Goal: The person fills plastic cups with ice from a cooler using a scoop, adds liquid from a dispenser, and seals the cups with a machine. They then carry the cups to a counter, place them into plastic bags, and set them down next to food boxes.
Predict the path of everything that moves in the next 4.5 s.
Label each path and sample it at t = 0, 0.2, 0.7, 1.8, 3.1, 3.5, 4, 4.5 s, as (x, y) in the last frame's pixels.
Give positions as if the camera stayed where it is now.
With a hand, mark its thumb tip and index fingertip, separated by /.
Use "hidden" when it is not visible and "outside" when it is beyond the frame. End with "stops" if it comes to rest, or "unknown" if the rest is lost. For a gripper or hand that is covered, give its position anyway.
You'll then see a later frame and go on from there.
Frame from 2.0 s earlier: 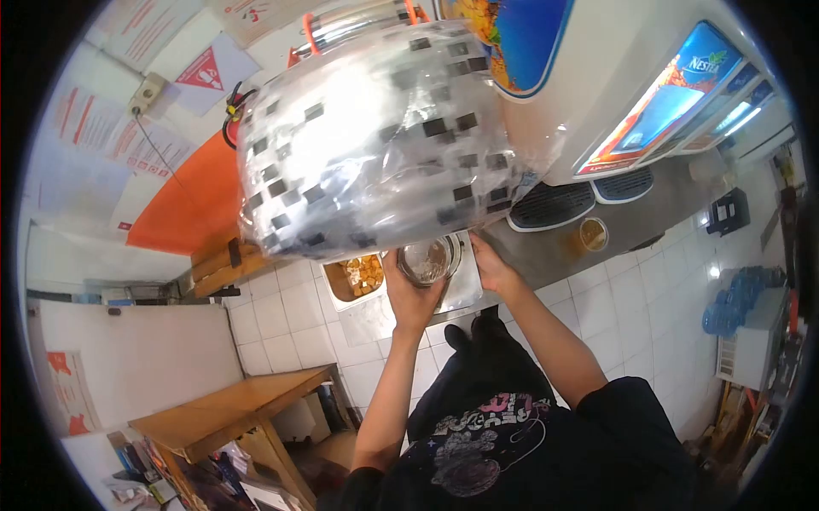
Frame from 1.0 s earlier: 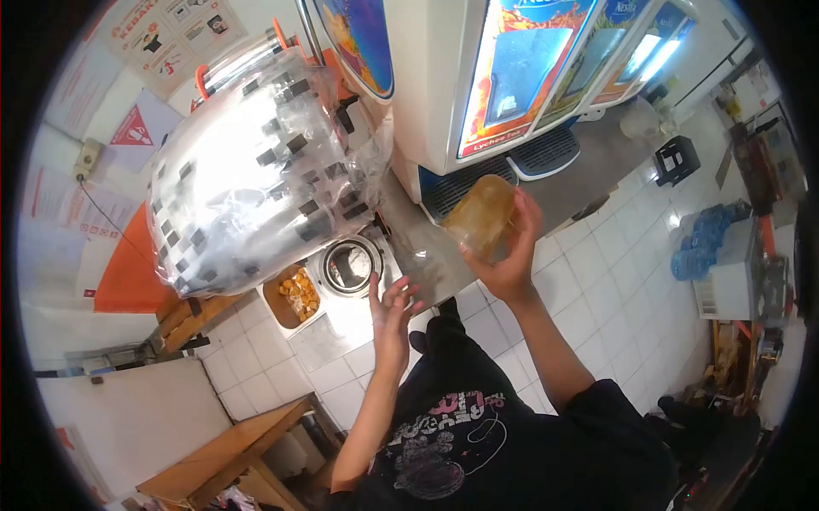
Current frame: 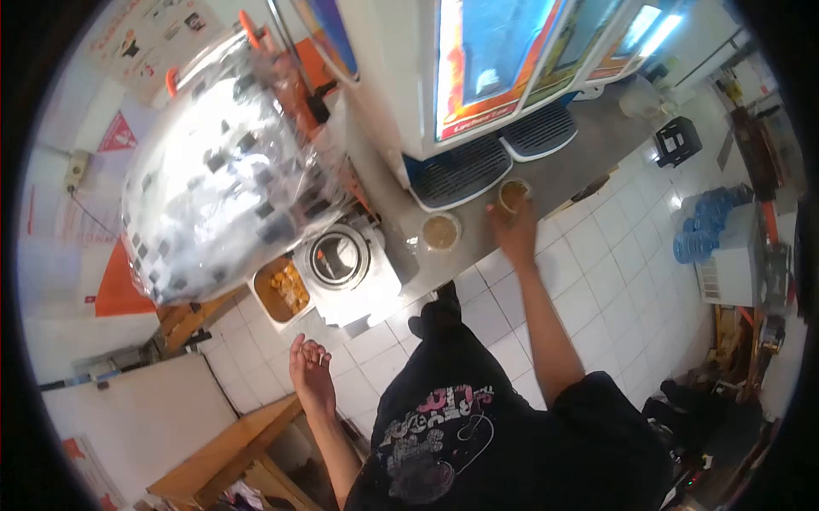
clear plastic cup of iced tea: (513, 197) (511, 194) (446, 241) (319, 299) hidden hidden hidden hidden
metal sliding cup tray of the sealer: (343, 266) (343, 266) (343, 266) (343, 266) (312, 254) (306, 259) (299, 262) (281, 276)
sealer lever with black grip: (280, 28) hidden hidden hidden hidden hidden outside outside
left hand: (298, 350)/(303, 331) (300, 347)/(301, 335) (310, 363)/(311, 354) (355, 357)/(347, 348) (314, 249)/(316, 249) (316, 244)/(316, 243) (314, 246)/(315, 248) (326, 262)/(326, 258)
right hand: (487, 207)/(508, 193) (498, 199)/(516, 171) (437, 266)/(430, 200) (303, 316)/(278, 295) unknown

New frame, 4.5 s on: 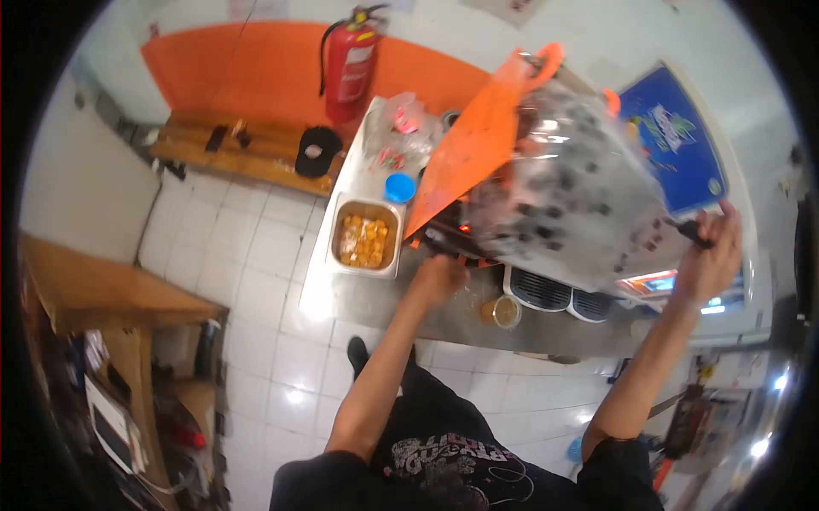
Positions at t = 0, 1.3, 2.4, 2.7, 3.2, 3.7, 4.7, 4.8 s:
clear plastic cup of iced tea: hidden hidden hidden hidden (456, 259) (453, 267) (471, 291) (477, 299)
metal sliding cup tray of the sealer: (442, 245) hidden hidden hidden (451, 272) stops
sealer lever with black grip: (691, 233) (559, 253) (631, 99) stops
left hand: (466, 268)/(465, 265) (625, 272)/(672, 191) (455, 266)/(453, 252) (458, 248)/(462, 238) (424, 322)/(428, 303) (393, 335)/(395, 311) (504, 320)/(484, 250) (510, 327)/(495, 259)
right hand: (735, 213)/(720, 193) (597, 344)/(604, 346) (585, 217)/(629, 120) (600, 215)/(646, 168) (563, 330)/(565, 320) (487, 281)/(465, 272) (516, 306)/(517, 287) (517, 311)/(520, 288)

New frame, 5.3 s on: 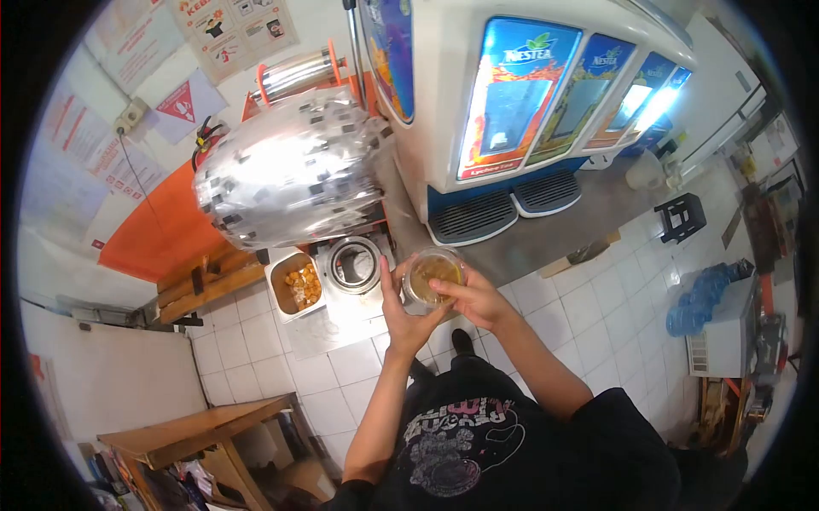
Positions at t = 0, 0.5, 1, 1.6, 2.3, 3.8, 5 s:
clear plastic cup of iced tea: (445, 264) (445, 264) (445, 264) (446, 265) (416, 453) hidden hidden
clear plastic cup of iced tea: (434, 277) (510, 230) (559, 187) (545, 236) (451, 355) hidden hidden
left hand: (452, 296)/(381, 252) (452, 275)/(460, 253) (482, 283)/(457, 270) (462, 266)/(423, 253) (432, 453)/(382, 463) unknown
right hand: (433, 281)/(431, 257) (523, 232)/(546, 191) (561, 203)/(625, 167) (547, 234)/(546, 219) (454, 392)/(442, 379) unknown

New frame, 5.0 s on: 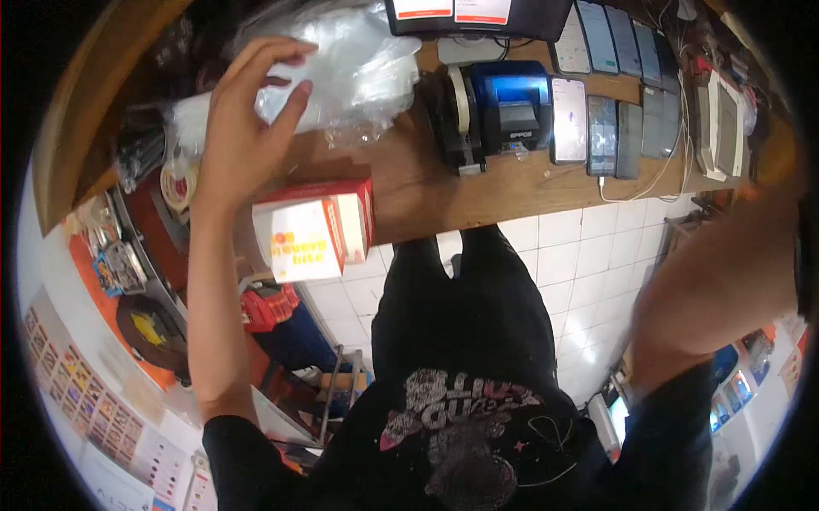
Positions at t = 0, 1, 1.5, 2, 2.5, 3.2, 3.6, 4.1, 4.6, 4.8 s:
clear plastic bag: hidden hidden hidden hidden hidden hidden (266, 53) (417, 289) (480, 397) (545, 391)
left hand: (297, 72)/(302, 36) outside outside outside outside outside (263, 61)/(267, 40) (398, 374)/(406, 345) (420, 343)/(277, 315) (484, 379)/(365, 324)

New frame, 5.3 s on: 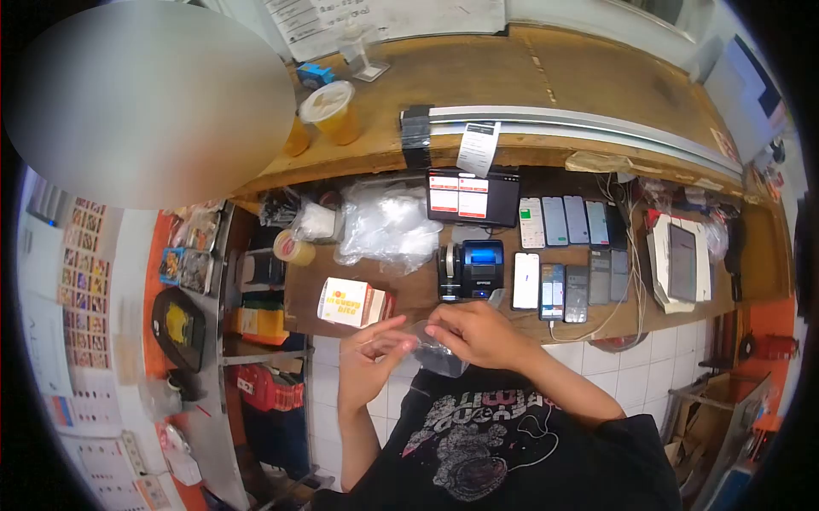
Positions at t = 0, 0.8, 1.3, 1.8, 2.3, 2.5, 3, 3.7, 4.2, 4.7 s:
clear plastic bag: (435, 350) (398, 350) (414, 386) (446, 390) (479, 329) (483, 330) (484, 326) (468, 332) (450, 343) (445, 343)
left hand: (409, 343)/(401, 312) (412, 371)/(397, 366) (407, 395)/(392, 394) (428, 374)/(435, 359) (459, 361)/(452, 361) (445, 344)/(435, 337) (470, 353)/(458, 330) (435, 348)/(433, 341) (444, 343)/(435, 342) (427, 339)/(423, 337)
right hand: (432, 330)/(439, 325) (404, 379)/(409, 365) (431, 387)/(426, 382) (448, 374)/(448, 366) (500, 353)/(503, 349) (516, 343)/(520, 336) (494, 356)/(499, 347) (483, 354)/(483, 343) (472, 343)/(468, 334) (473, 334)/(468, 316)

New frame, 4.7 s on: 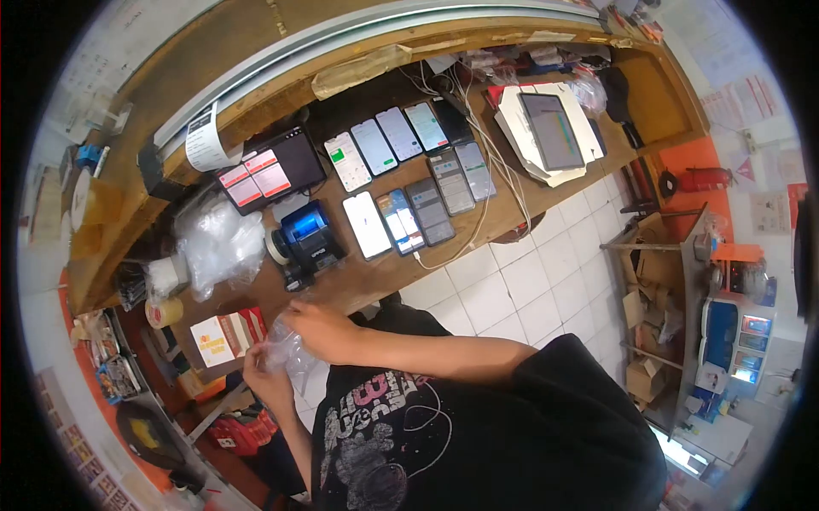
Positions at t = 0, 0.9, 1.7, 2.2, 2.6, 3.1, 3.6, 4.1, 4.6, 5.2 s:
clear plastic cup of iced tea: (84, 240) (84, 240) (84, 240) (84, 240) (84, 240) (82, 238) (64, 297) hidden hidden hidden
clear plastic bag: (289, 350) (251, 355) (158, 405) (163, 390) (155, 394) (151, 376) (146, 368) (134, 380) (146, 380) (154, 376)
left hand: (276, 351)/(269, 353) (235, 371)/(225, 373) (156, 409)/(149, 395) (162, 430)/(154, 411) (154, 425)/(145, 407) (151, 394)/(140, 375) (148, 385)/(139, 368) (151, 405)/(136, 377) (145, 378)/(145, 355) (158, 377)/(160, 359)
right hand: (307, 329)/(292, 315) (266, 332)/(261, 327) (156, 397)/(146, 386) (169, 386)/(167, 377) (172, 422)/(173, 417) (66, 275)/(61, 241) (63, 334)/(49, 312) (148, 382)/(124, 359) (149, 390)/(130, 376) (147, 379)/(137, 368)

